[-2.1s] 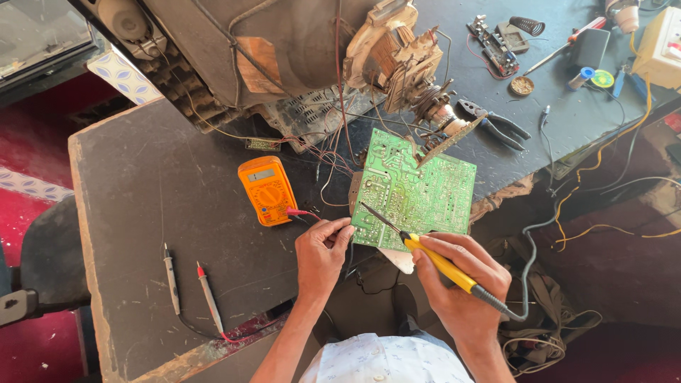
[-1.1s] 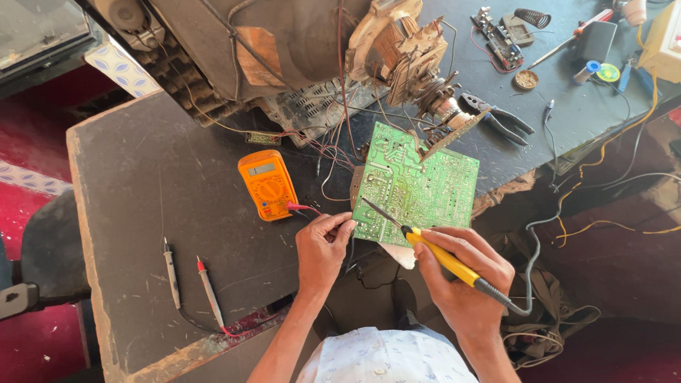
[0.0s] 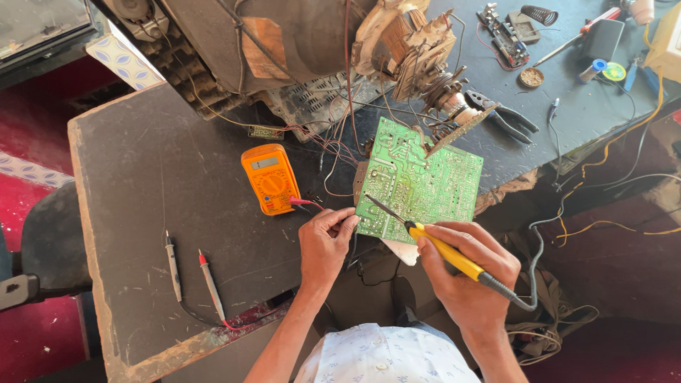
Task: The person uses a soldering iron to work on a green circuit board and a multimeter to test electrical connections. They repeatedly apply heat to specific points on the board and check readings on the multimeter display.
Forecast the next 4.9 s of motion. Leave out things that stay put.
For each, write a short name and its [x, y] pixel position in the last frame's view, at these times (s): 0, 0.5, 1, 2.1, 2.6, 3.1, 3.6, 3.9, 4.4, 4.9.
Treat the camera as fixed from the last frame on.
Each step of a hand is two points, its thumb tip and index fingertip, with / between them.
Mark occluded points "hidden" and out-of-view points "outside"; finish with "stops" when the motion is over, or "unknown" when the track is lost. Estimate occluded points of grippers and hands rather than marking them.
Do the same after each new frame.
yellow soldering iron: [436, 246] [435, 244] [435, 247] [438, 245] [437, 244] [455, 239] [527, 237] [521, 241] [444, 251] [436, 249]
left hand: [357, 216]/[354, 209] [357, 216]/[354, 208] [356, 218]/[354, 210] [357, 217]/[354, 209] [357, 217]/[354, 209] [356, 217]/[355, 210] [351, 203]/[349, 196] [355, 199]/[352, 191] [361, 204]/[359, 194] [360, 204]/[358, 194]
right hand: [425, 239]/[431, 226] [425, 239]/[431, 224] [425, 241]/[430, 228] [430, 239]/[435, 227] [427, 238]/[432, 226] [451, 233]/[453, 222] [542, 225]/[531, 219] [532, 235]/[523, 225] [429, 247]/[439, 230] [422, 246]/[431, 231]

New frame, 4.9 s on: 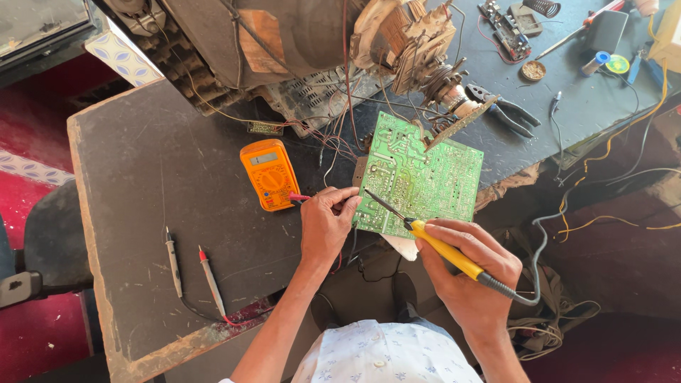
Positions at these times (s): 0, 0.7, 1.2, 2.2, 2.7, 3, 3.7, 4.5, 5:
yellow soldering iron: [435, 244] [434, 243] [434, 242] [434, 241] [434, 240] [452, 241] [531, 230] [448, 234] [443, 233]

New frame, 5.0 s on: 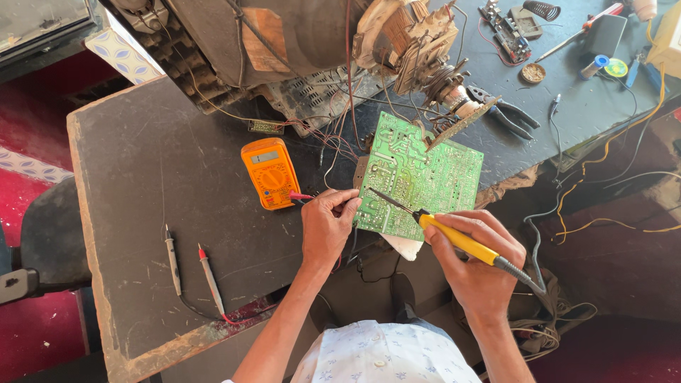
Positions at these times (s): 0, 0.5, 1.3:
yellow soldering iron: [445, 232] [442, 235] [432, 238]
right hand: [433, 227]/[439, 215] [431, 230]/[437, 217] [420, 234]/[422, 220]

